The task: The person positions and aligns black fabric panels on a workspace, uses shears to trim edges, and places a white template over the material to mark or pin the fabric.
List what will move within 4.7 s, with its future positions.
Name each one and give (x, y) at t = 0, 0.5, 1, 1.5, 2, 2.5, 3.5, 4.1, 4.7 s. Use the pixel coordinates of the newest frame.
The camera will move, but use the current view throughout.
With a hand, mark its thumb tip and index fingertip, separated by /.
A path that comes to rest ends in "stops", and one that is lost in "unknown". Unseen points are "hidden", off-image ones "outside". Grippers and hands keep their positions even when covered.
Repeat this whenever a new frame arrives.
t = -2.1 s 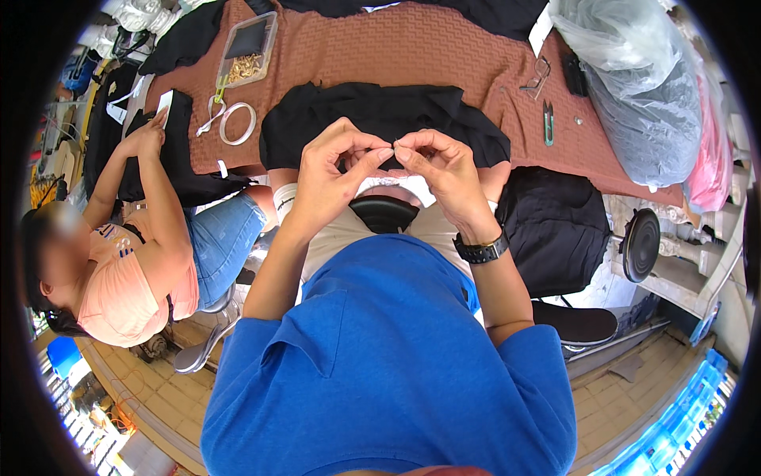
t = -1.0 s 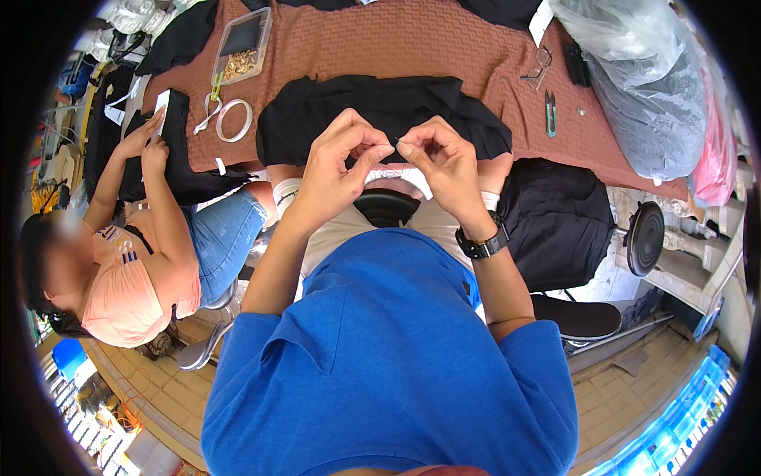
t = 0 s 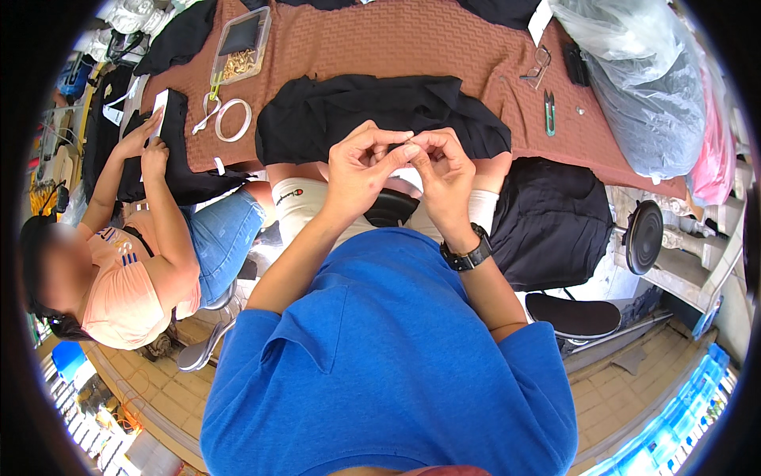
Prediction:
black fabric panel with gold tag: (383, 105) (383, 105) (383, 105) (383, 105) (383, 105) (383, 105) (368, 111) (364, 89) (354, 86)
left hand: (410, 149)/(411, 137) (411, 158)/(410, 155) (367, 174)/(363, 172) (397, 205)/(394, 205) (407, 219)/(414, 194) (381, 214)/(386, 195) (317, 109)/(304, 104) (282, 55)/(306, 55) (223, 65)/(230, 49)
right hand: (408, 148)/(411, 143) (417, 155)/(415, 149) (680, 205)/(676, 199) (715, 220)/(712, 214) (551, 71)/(553, 67) (512, 63)/(515, 64) (422, 113)/(414, 103) (446, 65)/(446, 65) (494, 46)/(466, 36)

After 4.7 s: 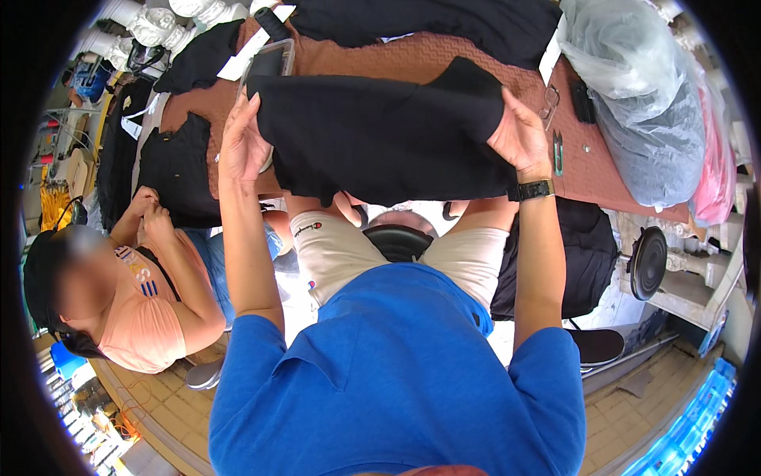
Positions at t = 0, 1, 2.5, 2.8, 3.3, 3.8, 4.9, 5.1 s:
black fabric panel with gold tag: (380, 133) (394, 47) (367, 129) stops
left hand: (252, 99)/(259, 82) (190, 53)/(187, 31) (447, 124)/(443, 98) (448, 124)/(443, 98) (448, 125)/(443, 98) (448, 125)/(444, 98) (448, 125)/(443, 99) (449, 126)/(443, 109)
right hand: (509, 94)/(484, 83) (633, 23)/(620, 3) (452, 105)/(451, 103) stops

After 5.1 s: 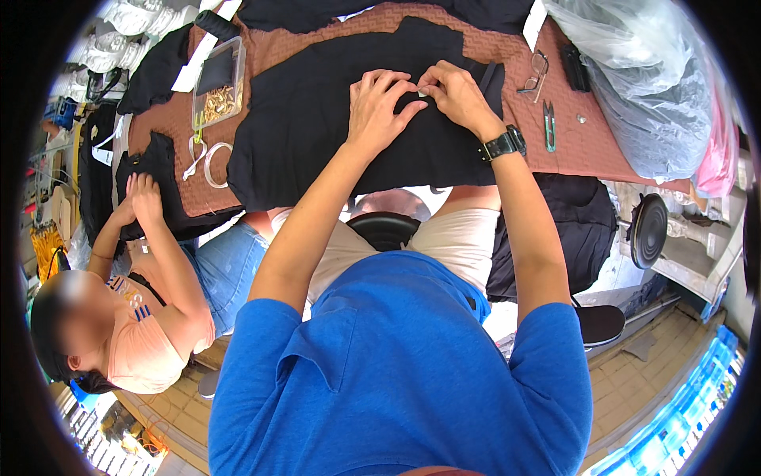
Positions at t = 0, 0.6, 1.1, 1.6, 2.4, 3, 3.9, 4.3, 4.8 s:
black fabric panel with gold tag: (339, 113) (339, 113) (339, 113) (339, 113) (339, 113) (339, 113) (387, 109) (353, 106) (314, 127)
small piece of white tape: (423, 92) (439, 85) (450, 61) (448, 58) (272, 79) (238, 77) stops
left hand: (423, 105)/(414, 87) (422, 106)/(413, 91) (417, 90)/(419, 84) (419, 90)/(421, 86) (383, 102)/(373, 74) (383, 95)/(375, 71) (376, 98)/(372, 75) (365, 165)/(351, 154) (283, 138)/(308, 119)
right hand: (427, 87)/(428, 82) (445, 82)/(442, 77) (438, 88)/(453, 62) (436, 89)/(453, 60) (290, 68)/(294, 66) (248, 73)/(252, 67) (470, 99)/(477, 93) (365, 201)/(359, 189) (446, 43)/(403, 19)

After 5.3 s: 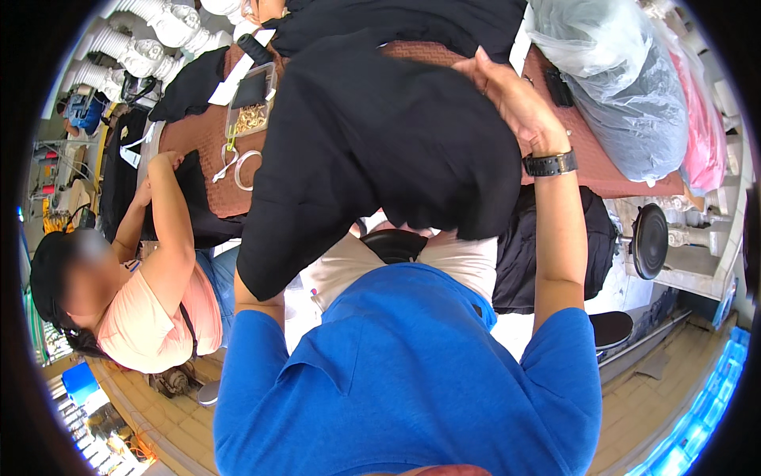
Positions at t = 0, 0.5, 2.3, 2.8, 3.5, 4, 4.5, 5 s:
black fabric panel with gold tag: (375, 137) (383, 146) (576, 183) (645, 260) (646, 279) (658, 270) (557, 195) (557, 195)
left hand: (293, 127)/(324, 115) (273, 128)/(312, 116) (483, 74)/(498, 54) (546, 181)/(555, 162) (522, 246)/(534, 246) (518, 313)/(524, 310) (514, 253)/(527, 245) (493, 220)/(500, 212)
right hand: (479, 54)/(450, 73) (508, 46)/(482, 48) unknown

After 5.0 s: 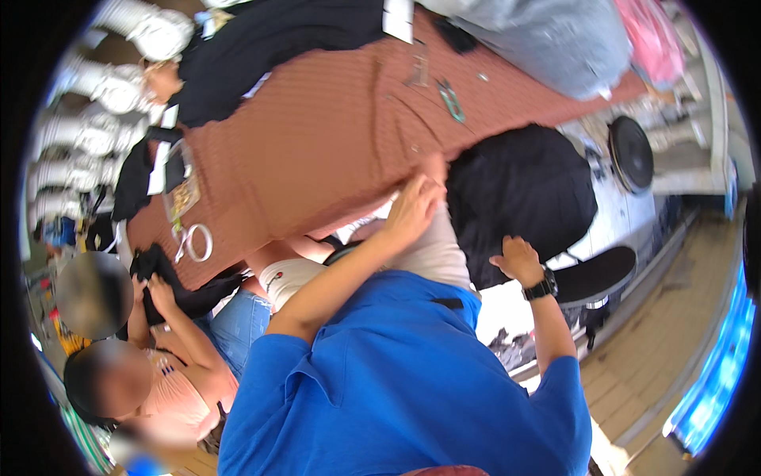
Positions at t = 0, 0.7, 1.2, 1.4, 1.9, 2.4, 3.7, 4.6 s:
black fabric panel with scoop neckline: hidden (267, 34) (250, 40) (246, 41) (218, 103) (127, 206) (298, 162) (315, 203)
left hand: (434, 201)/(438, 190) (262, 195)/(257, 193) (269, 196)/(264, 194) (269, 190)/(263, 186) (187, 137)/(208, 114) (118, 228)/(101, 197) (281, 246)/(268, 241) (266, 239)/(256, 230)
right hand: (492, 257)/(503, 244) (247, 88)/(243, 81) (246, 84)/(244, 82) (234, 73)/(234, 71) (206, 198)/(202, 192) (197, 239)/(180, 203) (379, 191)/(391, 185) (384, 154)/(380, 145)

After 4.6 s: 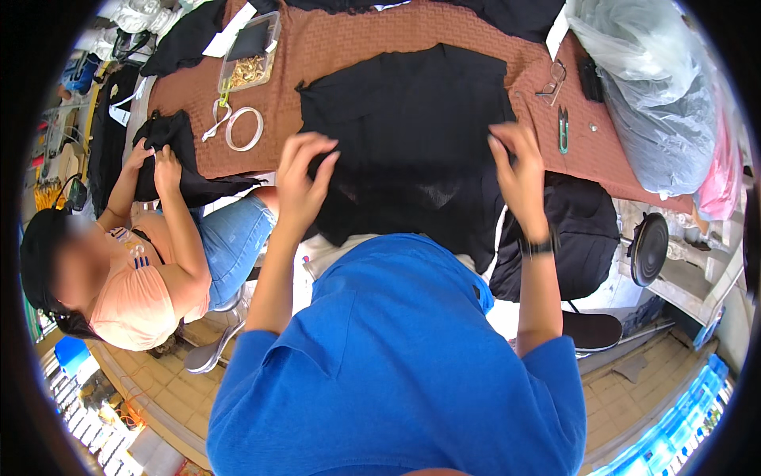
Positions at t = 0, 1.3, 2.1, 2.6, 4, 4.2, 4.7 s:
black fabric panel with scoop neckline: (407, 149) (402, 132) (405, 135) (405, 127) (401, 115) (400, 109) (407, 118)
left hand: (336, 158)/(330, 144) (295, 124)/(286, 116) (276, 180)/(283, 181) (301, 166)/(309, 172) (322, 29)/(319, 32) (318, 26)/(314, 30) (435, 48)/(444, 38)
right hand: (498, 143)/(499, 134) (510, 121)/(527, 117) (514, 184)/(515, 196) (512, 181)/(517, 197) (478, 36)/(480, 35) (481, 30)/(483, 30) (478, 32)/(485, 27)

